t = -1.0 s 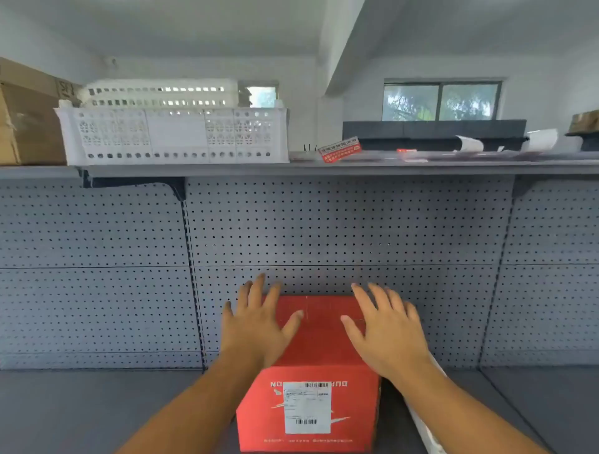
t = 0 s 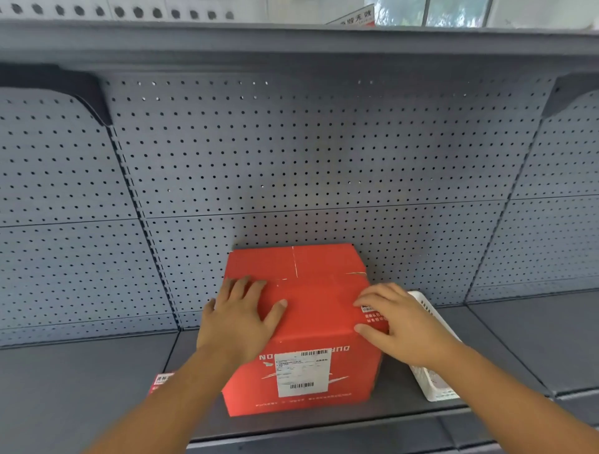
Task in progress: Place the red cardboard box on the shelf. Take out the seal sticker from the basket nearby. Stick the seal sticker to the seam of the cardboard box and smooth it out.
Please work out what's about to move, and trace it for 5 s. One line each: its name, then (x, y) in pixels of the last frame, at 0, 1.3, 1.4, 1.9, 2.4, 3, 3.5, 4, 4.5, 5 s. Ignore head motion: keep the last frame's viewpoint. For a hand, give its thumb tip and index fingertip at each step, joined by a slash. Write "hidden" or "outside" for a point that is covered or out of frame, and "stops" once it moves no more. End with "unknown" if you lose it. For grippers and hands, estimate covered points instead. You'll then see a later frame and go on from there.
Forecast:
red and white seal sticker: (373, 314) (373, 309) (373, 309) (395, 305) (402, 311) (418, 285) (340, 258) (313, 254) (298, 256) (297, 273)
left hand: (284, 299)/(265, 279) (280, 300)/(264, 279) (280, 300)/(264, 279) (279, 301)/(264, 279) (279, 302)/(265, 280) (283, 303)/(275, 283) (333, 255)/(337, 266) (294, 252)/(299, 259) (279, 249)/(276, 265) (279, 266)/(271, 280)
right hand: (356, 327)/(353, 306) (381, 311)/(383, 319) (385, 309)/(385, 318) (412, 300)/(411, 311) (427, 309)/(423, 317) (430, 284)/(423, 288) (352, 263)/(352, 268) (329, 249)/(331, 246) (315, 245)/(323, 263) (312, 259)/(321, 272)

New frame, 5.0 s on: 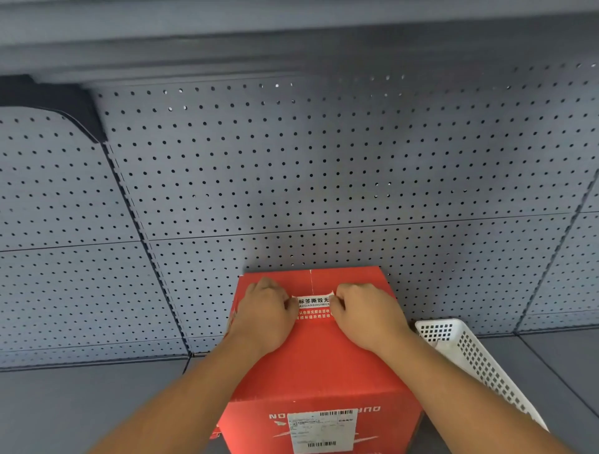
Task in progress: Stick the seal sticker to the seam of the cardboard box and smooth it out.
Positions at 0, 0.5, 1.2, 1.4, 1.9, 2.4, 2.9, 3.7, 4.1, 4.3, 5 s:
left hand: (294, 297)/(283, 316) (295, 304)/(285, 315) (286, 306)/(311, 301) (292, 308)/(318, 304) (302, 319)/(307, 305) (308, 336)/(317, 307) (290, 328)/(293, 322) (299, 334)/(298, 308) (298, 333)/(301, 306) (299, 337)/(311, 315) (281, 338)/(285, 333)
right hand: (333, 292)/(343, 307) (331, 296)/(341, 307) (340, 300)/(336, 295) (329, 302)/(321, 298) (336, 310)/(331, 296) (328, 325)/(316, 301) (340, 330)/(337, 313) (320, 326)/(319, 299) (325, 332)/(327, 300) (326, 339)/(318, 306) (342, 337)/(343, 327)

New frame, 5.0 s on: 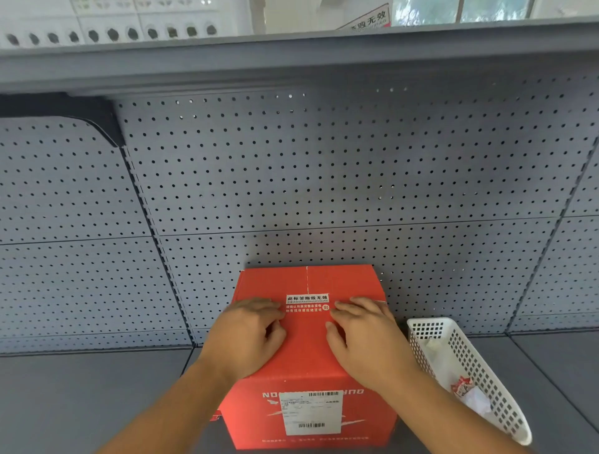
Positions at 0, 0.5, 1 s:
left hand: (276, 325)/(280, 321) (287, 333)/(279, 312) (257, 379)/(244, 344)
right hand: (331, 324)/(334, 317) (330, 327)/(331, 300) (309, 368)/(320, 322)

